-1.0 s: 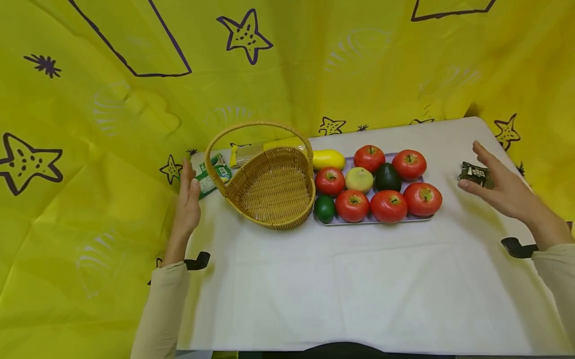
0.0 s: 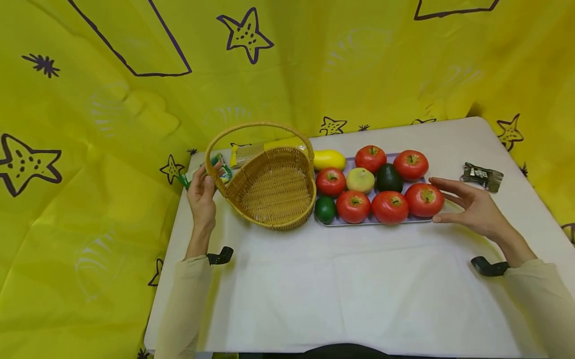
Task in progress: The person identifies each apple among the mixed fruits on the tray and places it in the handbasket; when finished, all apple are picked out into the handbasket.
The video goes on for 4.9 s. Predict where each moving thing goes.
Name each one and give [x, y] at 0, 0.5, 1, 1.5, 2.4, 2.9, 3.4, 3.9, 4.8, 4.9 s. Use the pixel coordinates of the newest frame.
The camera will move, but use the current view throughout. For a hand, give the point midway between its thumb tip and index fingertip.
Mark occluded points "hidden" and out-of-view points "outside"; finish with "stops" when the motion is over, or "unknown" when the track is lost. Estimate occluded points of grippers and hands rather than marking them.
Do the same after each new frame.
red apple: [424, 200] [424, 200] [426, 200] [433, 192] [407, 183] [372, 189] [340, 193] [318, 190] [274, 182] [271, 180]
right hand: [440, 201] [431, 200] [432, 200] [439, 190] [409, 180] [372, 186] [338, 189] [315, 188] [270, 181] [266, 179]

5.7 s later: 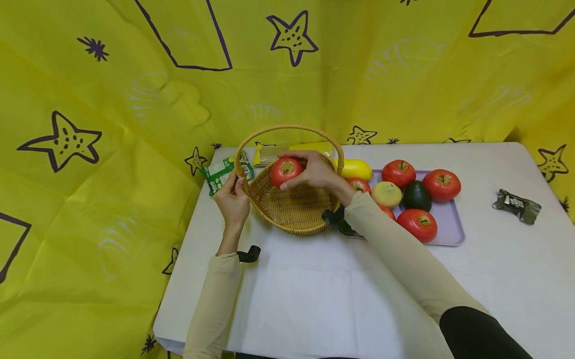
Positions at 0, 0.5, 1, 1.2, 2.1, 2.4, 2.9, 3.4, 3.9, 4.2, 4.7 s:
right hand: [283, 172] [279, 172] [281, 173] [282, 174] [284, 180] [284, 179] [281, 176] [304, 194] [346, 199] [373, 203] [407, 208]

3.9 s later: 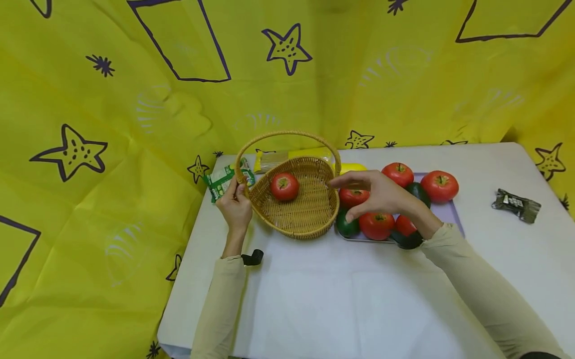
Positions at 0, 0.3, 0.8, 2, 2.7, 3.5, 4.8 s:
red apple: [406, 225] [406, 225] [406, 225] [418, 225] [422, 225] [423, 226] [363, 209]
right hand: [343, 201] [370, 205] [404, 209] [420, 229] [423, 228] [427, 227] [367, 205]

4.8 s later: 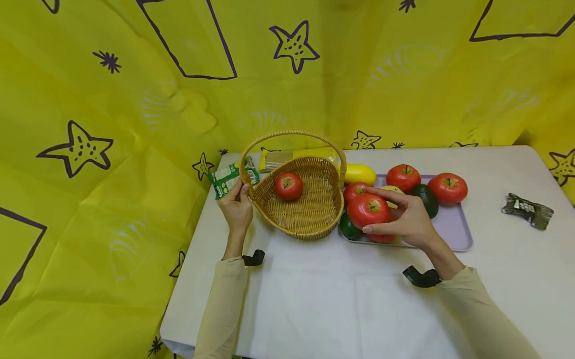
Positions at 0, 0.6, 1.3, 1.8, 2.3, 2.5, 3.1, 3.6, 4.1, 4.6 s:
red apple: [368, 211] [335, 204] [313, 192] [308, 186] [307, 176] stops
right hand: [372, 207] [338, 200] [312, 189] [306, 184] [305, 175] [306, 174] stops

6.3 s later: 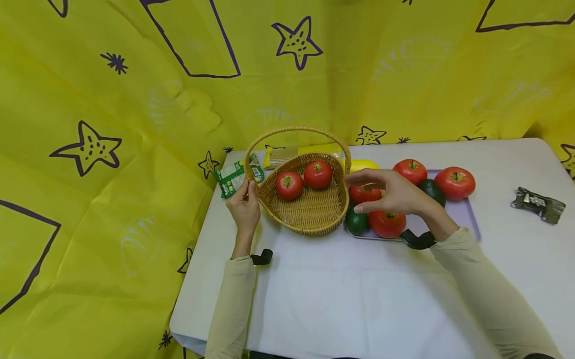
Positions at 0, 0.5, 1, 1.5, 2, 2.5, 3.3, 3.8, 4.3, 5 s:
red apple: [387, 222] [387, 222] [390, 220] [389, 221] [389, 221] [389, 221] [373, 213] [354, 209] [331, 200] [303, 196]
right hand: [355, 196] [382, 214] [388, 222] [388, 223] [385, 224] [388, 223] [376, 211] [359, 207] [336, 200] [310, 196]

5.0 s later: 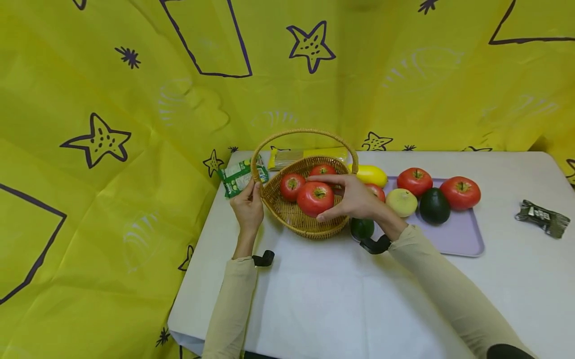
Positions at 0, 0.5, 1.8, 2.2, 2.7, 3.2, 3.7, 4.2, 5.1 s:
red apple: [315, 198] [302, 196] [292, 204] [291, 207] [291, 208] [294, 212] [296, 212] [301, 211] [300, 214]
right hand: [317, 199] [305, 198] [294, 206] [294, 210] [294, 212] [297, 215] [298, 214] [305, 209] [306, 207]

